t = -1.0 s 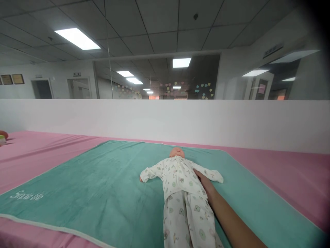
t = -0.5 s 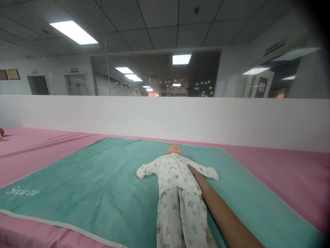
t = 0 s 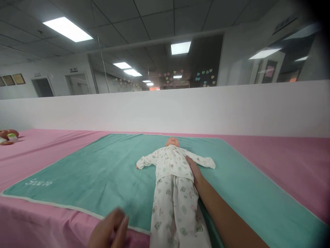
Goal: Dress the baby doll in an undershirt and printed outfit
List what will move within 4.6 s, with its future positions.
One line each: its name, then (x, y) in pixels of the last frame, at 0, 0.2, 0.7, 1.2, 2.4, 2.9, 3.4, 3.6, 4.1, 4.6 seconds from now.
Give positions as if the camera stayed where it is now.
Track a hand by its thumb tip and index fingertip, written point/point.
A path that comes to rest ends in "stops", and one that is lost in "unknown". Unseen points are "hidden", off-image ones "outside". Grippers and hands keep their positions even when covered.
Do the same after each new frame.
right hand: (187, 157)/(183, 157) (197, 156)/(193, 156) (207, 153)/(207, 154) (206, 153)/(207, 159) (212, 156)/(211, 158) unknown

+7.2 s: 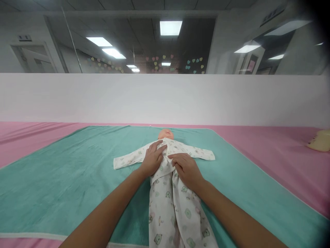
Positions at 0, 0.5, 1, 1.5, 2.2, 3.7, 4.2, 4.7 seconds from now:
left hand: (160, 154)/(167, 146) (161, 153)/(167, 149) (166, 153)/(170, 148) (169, 153)/(172, 146) (167, 156)/(171, 150) (169, 169)/(169, 171) (169, 177)/(170, 179) (163, 169)/(172, 165)
right hand: (177, 162)/(174, 168) (175, 165)/(168, 164) (175, 162)/(168, 162) (175, 163)/(168, 162) (174, 166)/(167, 168) (182, 162)/(175, 160) (179, 167)/(174, 169) (176, 173)/(174, 166)

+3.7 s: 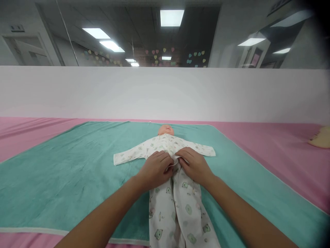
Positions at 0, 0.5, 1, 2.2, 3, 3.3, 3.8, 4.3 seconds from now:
left hand: (170, 166)/(169, 168) (169, 174)/(170, 175) (164, 166)/(172, 162) (173, 167)/(177, 166) (169, 160)/(173, 150) (162, 151)/(162, 143) (156, 149)/(154, 157) (154, 164)/(148, 171)
right hand: (183, 159)/(175, 156) (180, 163)/(175, 165) (177, 169)/(174, 163) (184, 168)/(180, 171) (176, 170)/(183, 175) (183, 155)/(178, 155) (180, 153)/(178, 144) unknown

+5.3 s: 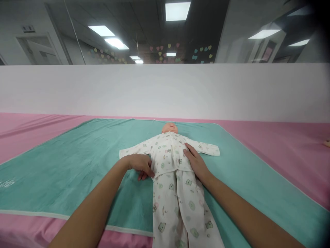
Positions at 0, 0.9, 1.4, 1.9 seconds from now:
left hand: (153, 177)/(145, 181) (164, 147)/(160, 140) stops

